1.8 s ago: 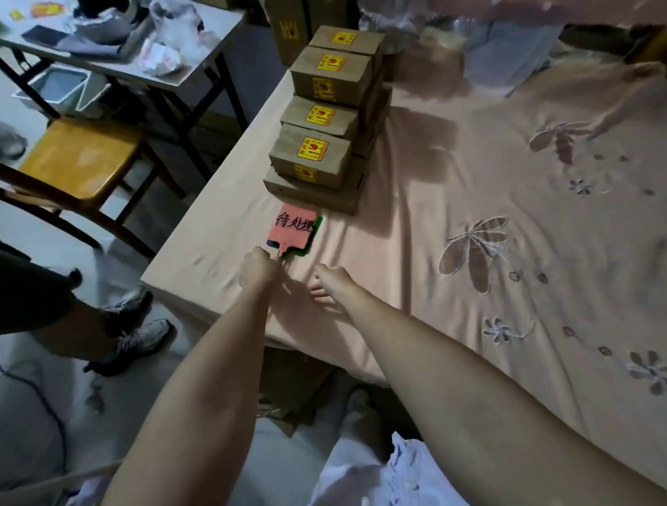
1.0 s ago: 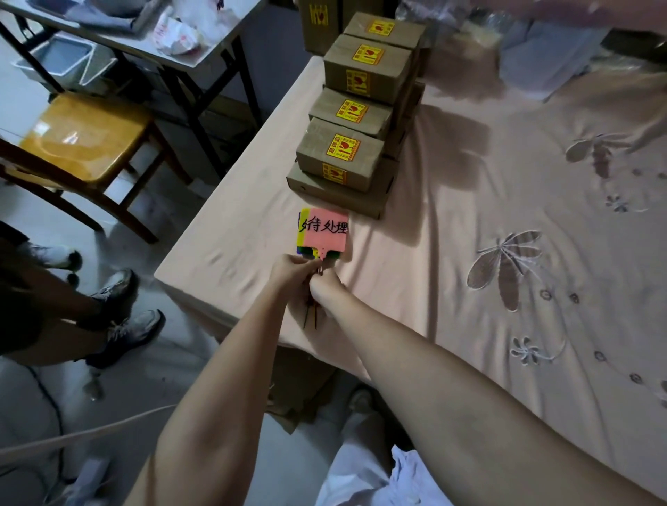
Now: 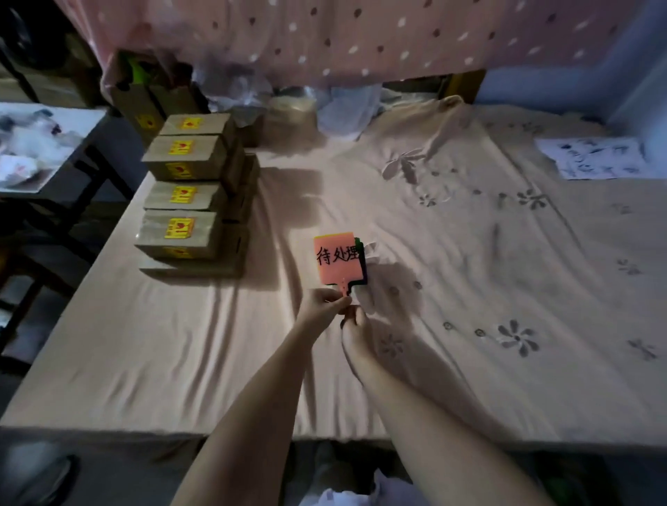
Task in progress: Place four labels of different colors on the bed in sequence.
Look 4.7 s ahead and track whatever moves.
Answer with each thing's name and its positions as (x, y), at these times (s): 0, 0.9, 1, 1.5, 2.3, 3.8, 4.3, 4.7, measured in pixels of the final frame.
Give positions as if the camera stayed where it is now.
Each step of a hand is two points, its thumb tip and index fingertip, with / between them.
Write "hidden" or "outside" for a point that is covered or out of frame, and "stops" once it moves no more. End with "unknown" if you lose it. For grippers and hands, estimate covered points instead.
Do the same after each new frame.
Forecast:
red label tag: (338, 259) (386, 230) (378, 218) (315, 175) (272, 188) stops
yellow label tag: (285, 270) (412, 225) (405, 213) (353, 193) (348, 202) (431, 198) (448, 198) (436, 190)
green label tag: (362, 263) (423, 236) (414, 224) (372, 194) (366, 208) (450, 218) (467, 220) (456, 212)
left hand: (348, 301)/(349, 308) (393, 265)/(394, 274) (383, 254)/(384, 260) (311, 217)/(320, 214) (273, 207)/(269, 215) (442, 231)/(431, 235) (456, 233)/(448, 236) (443, 223)/(436, 227)
right hand: (349, 315)/(340, 318) (398, 286)/(398, 284) (390, 276)/(388, 273) (355, 242)/(351, 249) (355, 243)/(348, 244) (431, 250)/(429, 252) (449, 250)/(449, 252) (442, 247)/(436, 247)

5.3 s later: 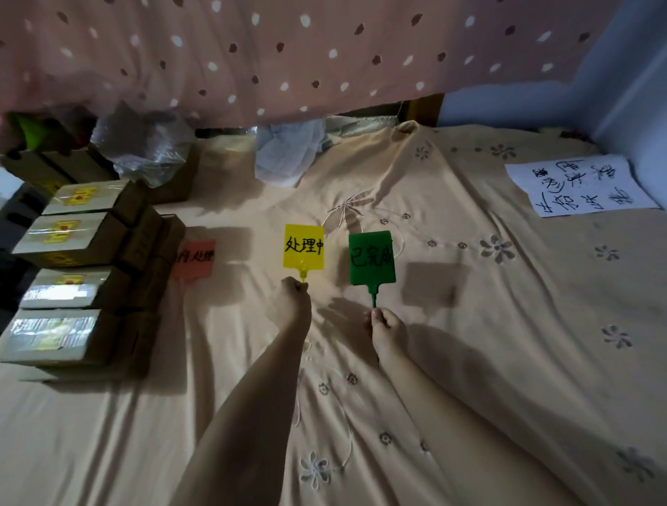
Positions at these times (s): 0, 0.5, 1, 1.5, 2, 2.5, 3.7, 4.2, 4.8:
yellow label tag: (303, 247) (288, 254) stops
green label tag: (372, 258) (371, 252) (361, 253) (373, 253) (419, 264) (452, 276) (408, 261) stops
purple label tag: hidden hidden hidden hidden hidden hidden (509, 270) (493, 262) (506, 265)
left hand: (301, 284)/(298, 286) (290, 278)/(283, 290) (286, 284)/(275, 289) (344, 278)/(341, 286) (420, 313)/(414, 318) (478, 325)/(473, 333) (423, 289)/(415, 291) unknown
right hand: (376, 311)/(365, 317) (375, 304)/(363, 308) (365, 307)/(353, 309) (368, 311)/(356, 308) (409, 333)/(402, 329) (465, 342)/(459, 344) (520, 327)/(509, 321) (501, 319)/(492, 310) (514, 324)/(506, 315)

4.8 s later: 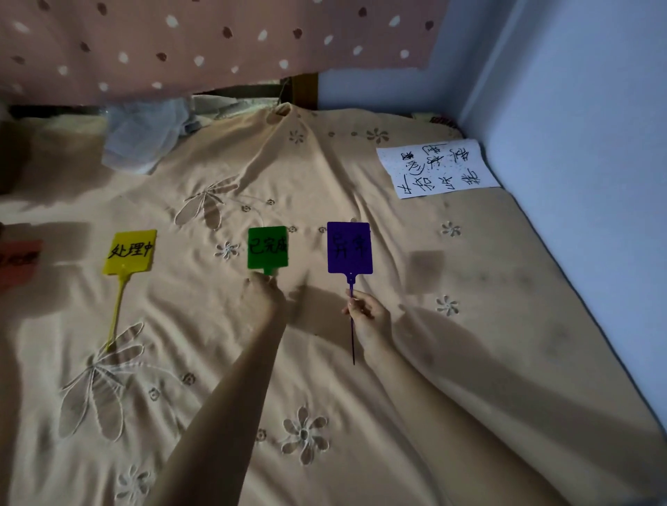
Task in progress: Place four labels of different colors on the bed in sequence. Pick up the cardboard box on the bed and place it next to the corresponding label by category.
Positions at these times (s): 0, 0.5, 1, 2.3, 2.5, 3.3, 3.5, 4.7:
purple label tag: (350, 247) (383, 249) (409, 242) (394, 246) (394, 246) (394, 246) (394, 246) hidden
left hand: (275, 278)/(272, 283) (384, 289)/(381, 289) (413, 276)/(411, 276) (334, 291)/(337, 295) (282, 306)/(283, 308) (89, 374)/(64, 364) (48, 376)/(16, 365) outside
right hand: (352, 304)/(348, 296) (386, 300)/(380, 293) (415, 284)/(411, 278) (370, 291)/(377, 289) (326, 311)/(338, 309) (140, 367)/(185, 347) (123, 373)/(171, 348) outside

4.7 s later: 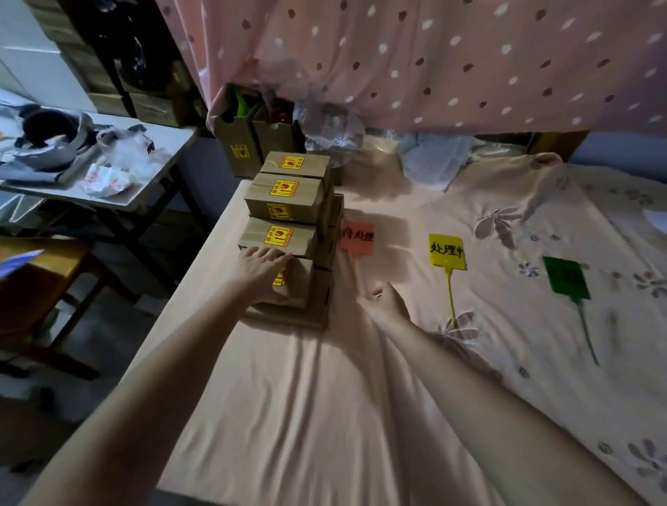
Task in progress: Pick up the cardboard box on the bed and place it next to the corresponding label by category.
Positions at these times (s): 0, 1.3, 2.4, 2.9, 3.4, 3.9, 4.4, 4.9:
small cardboard box with shipping label: (277, 280) (280, 296) (239, 267) (244, 264) (250, 249) (294, 229) (332, 242) (441, 250)
small cardboard box with shipping label: (278, 238) (278, 238) (279, 232) (291, 235) (336, 254) (382, 243) (427, 258) (502, 290)
left hand: (290, 298)/(293, 246) (270, 330)/(320, 275) (226, 278)/(261, 275) (248, 279)/(232, 246) (255, 266)/(227, 236) (294, 251)/(258, 234) (309, 267)/(301, 241) (412, 297)/(389, 264)
right hand: (358, 298)/(370, 297) (354, 294)/(359, 298) (300, 255)/(294, 231) (294, 265)/(302, 233) (349, 266)/(338, 268) (366, 258)/(381, 248) (440, 272)/(439, 258) (516, 316)/(537, 269)

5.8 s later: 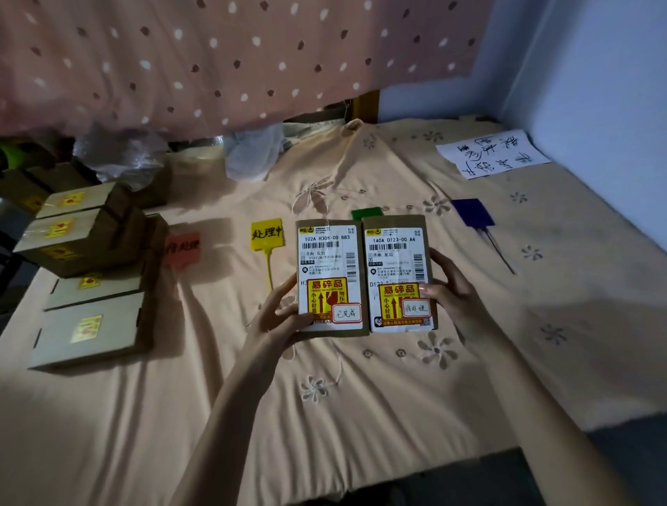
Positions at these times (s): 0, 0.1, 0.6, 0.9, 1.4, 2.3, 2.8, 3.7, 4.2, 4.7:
small cardboard box with shipping label: (331, 278) (339, 278) (336, 290) (340, 280) (413, 267) (415, 254) (414, 245) (420, 244) stops
small cardboard box with shipping label: (399, 273) (408, 273) (401, 281) (400, 272) (482, 254) (531, 236) (534, 242) (464, 271) (353, 282) (302, 282)
left hand: (313, 320)/(305, 275) (325, 323)/(316, 278) (328, 326)/(315, 284) (327, 309)/(317, 271) (408, 283)/(403, 267) (465, 242)/(447, 247) (458, 230)/(451, 244) (424, 260)/(415, 230) (318, 292)/(302, 261) (286, 311)/(252, 272)
right hand: (419, 288)/(421, 250) (428, 288)/(430, 251) (417, 294)/(418, 258) (417, 283)/(419, 250) (500, 265)/(504, 238) (552, 242)/(546, 221) (554, 248)/(550, 228) (476, 253)/(453, 249) (386, 314)/(395, 255) (331, 305)/(332, 261)

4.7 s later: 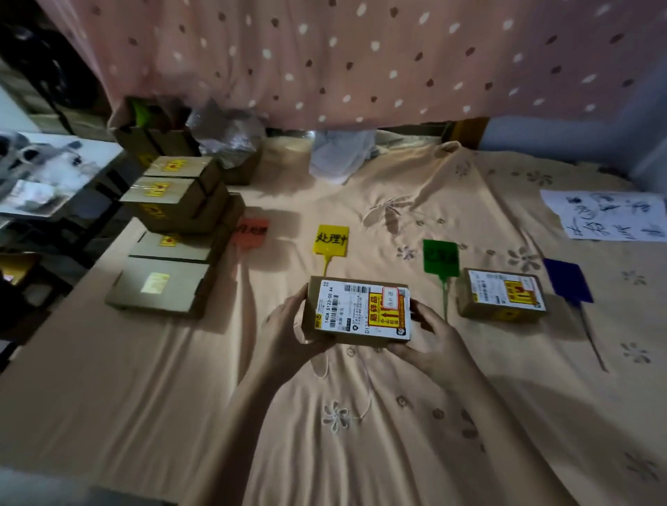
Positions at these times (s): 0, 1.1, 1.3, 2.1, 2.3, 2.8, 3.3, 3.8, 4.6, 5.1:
small cardboard box with shipping label: (357, 311) (242, 243) (243, 242) (187, 222) stops
small cardboard box with yellow fragile stickers: (164, 202) (164, 202) (164, 202) (172, 200) (172, 202) (166, 208) (160, 231) (158, 227) (179, 207) (161, 234)
left hand: (335, 340)/(311, 284) (252, 276)/(246, 249) (251, 273)/(244, 248) (164, 215)/(174, 170) (170, 218)/(180, 175) (168, 221)/(182, 177) (161, 230)/(194, 209) (127, 206)/(146, 180) (142, 211)/(122, 198) (90, 191)/(83, 180)
right hand: (381, 346)/(395, 298) (283, 278)/(296, 253) (284, 278)/(295, 252) (224, 237)/(244, 208) (210, 232)/(230, 204) (192, 218)/(210, 193) (199, 221)/(216, 204) (168, 227)/(172, 202) (156, 226)/(189, 184) (169, 249)/(143, 186)

